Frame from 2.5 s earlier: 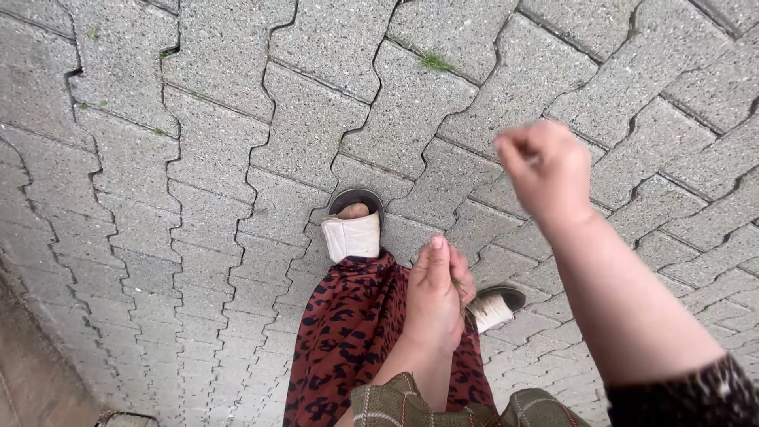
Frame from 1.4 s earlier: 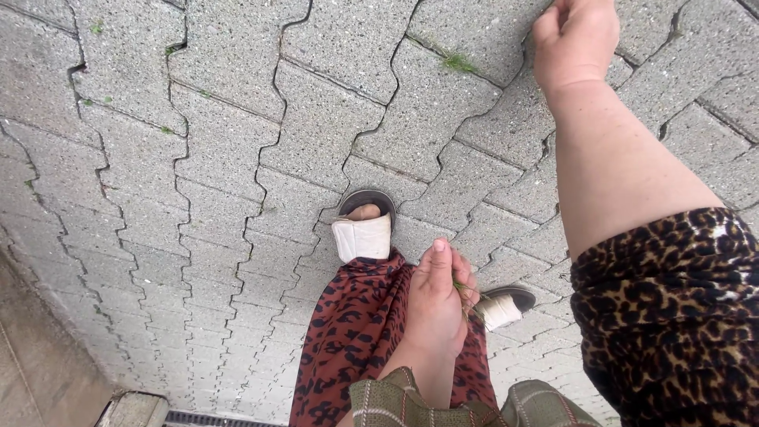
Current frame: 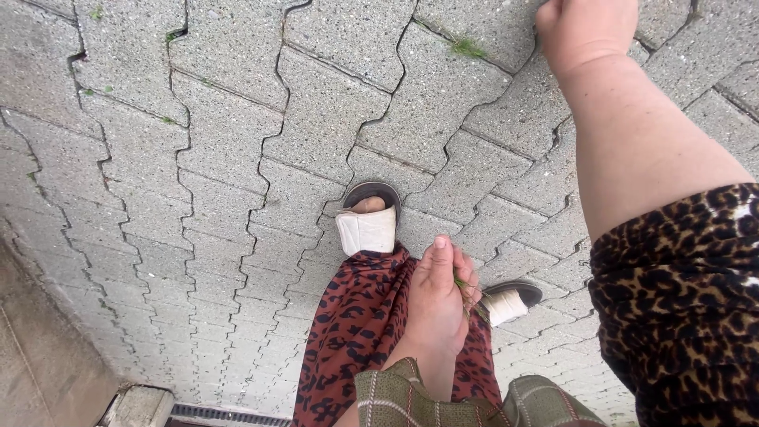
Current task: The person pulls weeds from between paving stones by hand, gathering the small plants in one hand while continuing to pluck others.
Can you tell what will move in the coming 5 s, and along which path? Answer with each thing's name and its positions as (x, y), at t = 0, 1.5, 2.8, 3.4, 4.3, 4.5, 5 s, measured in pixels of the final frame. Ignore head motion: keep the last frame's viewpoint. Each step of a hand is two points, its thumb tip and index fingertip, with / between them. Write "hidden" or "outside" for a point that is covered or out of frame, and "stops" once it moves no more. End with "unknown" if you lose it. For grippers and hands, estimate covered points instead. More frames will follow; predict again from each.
bunch of pulled weeds: (461, 286) (503, 301) (448, 289) stops
small grass tuft: (466, 49) (466, 49) (461, 40) (465, 61) (477, 40) (477, 40) (489, 55)
left hand: (439, 235)/(457, 267) (489, 252)/(509, 256) (424, 233)/(443, 265) (426, 234)/(444, 270) (427, 236)/(444, 271) (425, 238)/(442, 272) (430, 239)/(449, 274)
right hand: (559, 1)/(568, 9) (505, 317)/(504, 312) (453, 56)/(453, 76) (471, 61)/(473, 77) (468, 56)/(459, 75) (471, 55)/(474, 69) (489, 55)/(491, 80)

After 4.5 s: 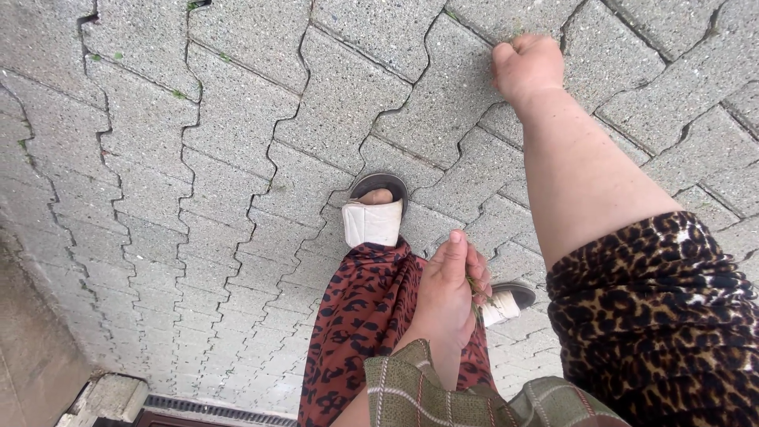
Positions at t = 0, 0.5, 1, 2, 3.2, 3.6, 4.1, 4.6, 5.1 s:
bunch of pulled weeds: (473, 288) (477, 288) (509, 303) outside outside outside outside outside outside
small grass tuft: (512, 39) (528, 55) (653, 119) hidden hidden hidden hidden hidden hidden
left hand: (455, 231)/(470, 265) (460, 232)/(477, 267) (493, 247)/(508, 275) outside outside outside outside outside outside
right hand: (505, 55)/(508, 68) (525, 55)/(527, 80) (634, 127)/(611, 122) outside outside outside outside outside outside

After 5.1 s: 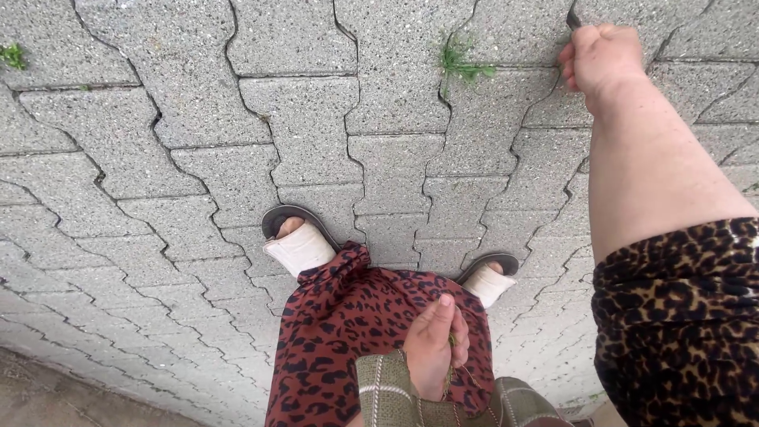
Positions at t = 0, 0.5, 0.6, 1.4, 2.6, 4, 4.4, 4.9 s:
bunch of pulled weeds: (452, 356) (453, 354) (455, 354) (459, 338) (422, 334) stops
small weed with soil clump: (578, 26) (593, 23) (610, 36) (463, 314) hidden hidden hidden hidden
left hand: (447, 295)/(457, 327) (448, 296)/(457, 329) (451, 296)/(462, 326) (410, 287)/(469, 289) (410, 283)/(419, 293) stops
right hand: (582, 37)/(570, 49) (612, 39)/(601, 61) (627, 58)/(610, 82) (476, 342)/(493, 343) (456, 77)/(440, 50) (437, 42)/(446, 76) (440, 69)/(458, 64) (457, 69)/(452, 80)

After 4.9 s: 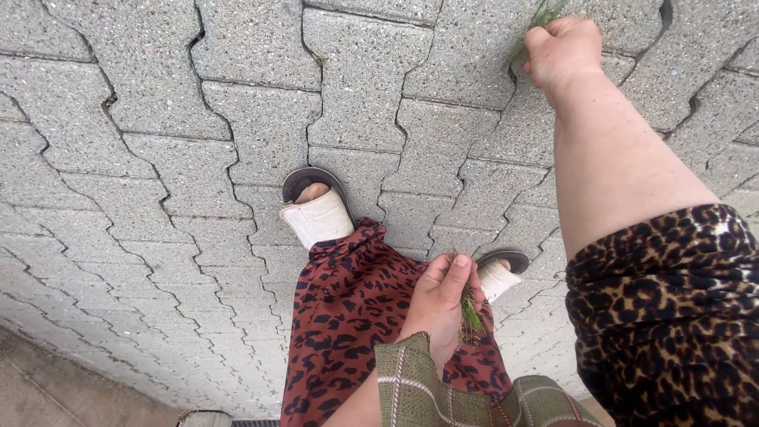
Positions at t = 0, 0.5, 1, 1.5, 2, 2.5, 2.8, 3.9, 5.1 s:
bunch of pulled weeds: (470, 312) (468, 311) (470, 313) (468, 310) (468, 310) (469, 312) (470, 312) (479, 290) (461, 299)
feathery green weed: (541, 23) (545, 25) (546, 26) (539, 25) (540, 27) (556, 23) (553, 22) (514, 254) hidden
left hand: (465, 257)/(471, 269) (462, 255)/(470, 268) (465, 256)/(471, 269) (463, 255)/(468, 269) (462, 254)/(468, 267) (465, 255)/(471, 269) (466, 256)/(472, 269) (444, 237)/(478, 244) (455, 252)/(454, 260)
right hand: (535, 39)/(529, 50) (537, 48)/(559, 56) (526, 27)/(528, 58) (538, 46)/(529, 65) (537, 45)/(558, 54) (533, 21)/(536, 54) (534, 30)/(530, 44) (508, 273)/(516, 269) (546, 35)/(584, 58)

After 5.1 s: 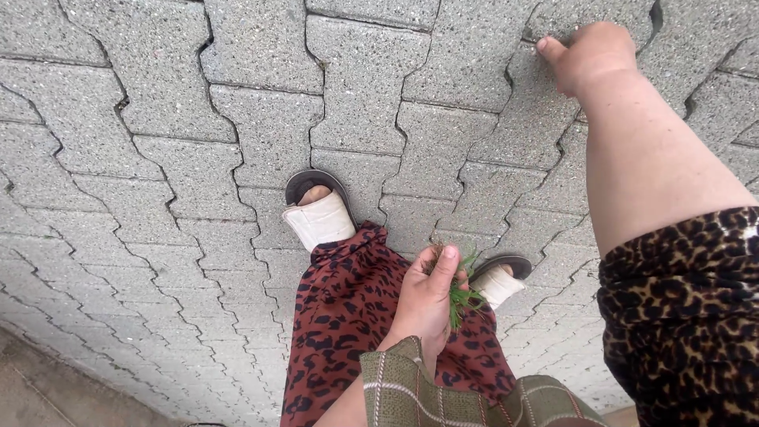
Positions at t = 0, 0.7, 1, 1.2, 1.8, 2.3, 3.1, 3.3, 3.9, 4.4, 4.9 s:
bunch of pulled weeds: (459, 294) (455, 292) (455, 292) (454, 292) (491, 310) outside hidden hidden outside outside outside
small green sprig: hidden hidden (542, 52) (552, 52) (528, 232) hidden hidden hidden hidden hidden hidden
left hand: (453, 248)/(452, 256) (449, 247)/(450, 254) (446, 247)/(448, 254) (447, 245)/(449, 256) (473, 250)/(480, 260) (506, 394)/(514, 401) unknown
right hand: (539, 42)/(577, 63) (556, 52)/(551, 67) (557, 53)/(559, 66) (572, 56)/(567, 64) (523, 223)/(530, 219) outside outside outside outside outside outside

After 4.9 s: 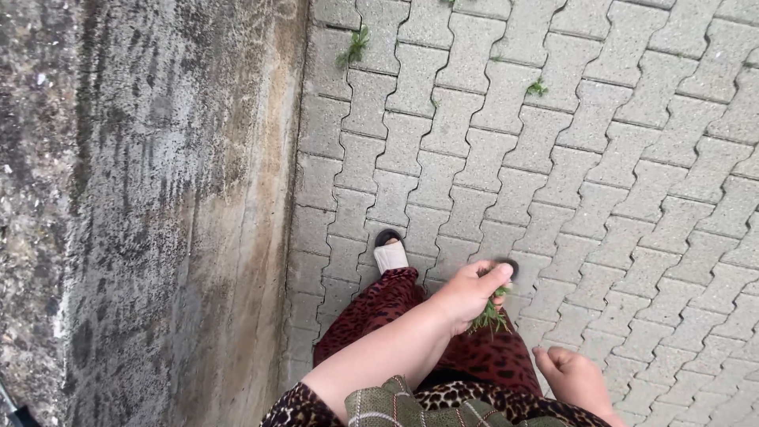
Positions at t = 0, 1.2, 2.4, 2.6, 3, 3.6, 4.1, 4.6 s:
bunch of pulled weeds: (490, 312) (502, 208) (415, 156) (416, 157) (413, 161) (407, 137) (401, 140) (392, 151)
tiny weed seedling: (435, 104) (435, 104) hidden hidden (439, 106) (415, 128) hidden hidden
left hand: (511, 267)/(507, 279) (524, 174)/(519, 187) (421, 140)/(421, 148) (421, 141)/(420, 151) (416, 144)/(417, 152) (406, 120)/(412, 128) (400, 128)/(403, 132) (389, 142)/(392, 143)
right hand: (536, 352)/(561, 378) (549, 229)/(549, 244) (434, 98)/(434, 111) (437, 102)/(435, 113) (441, 106)/(437, 114) (420, 124)/(417, 138) (414, 117)/(412, 132) (399, 108)/(403, 116)

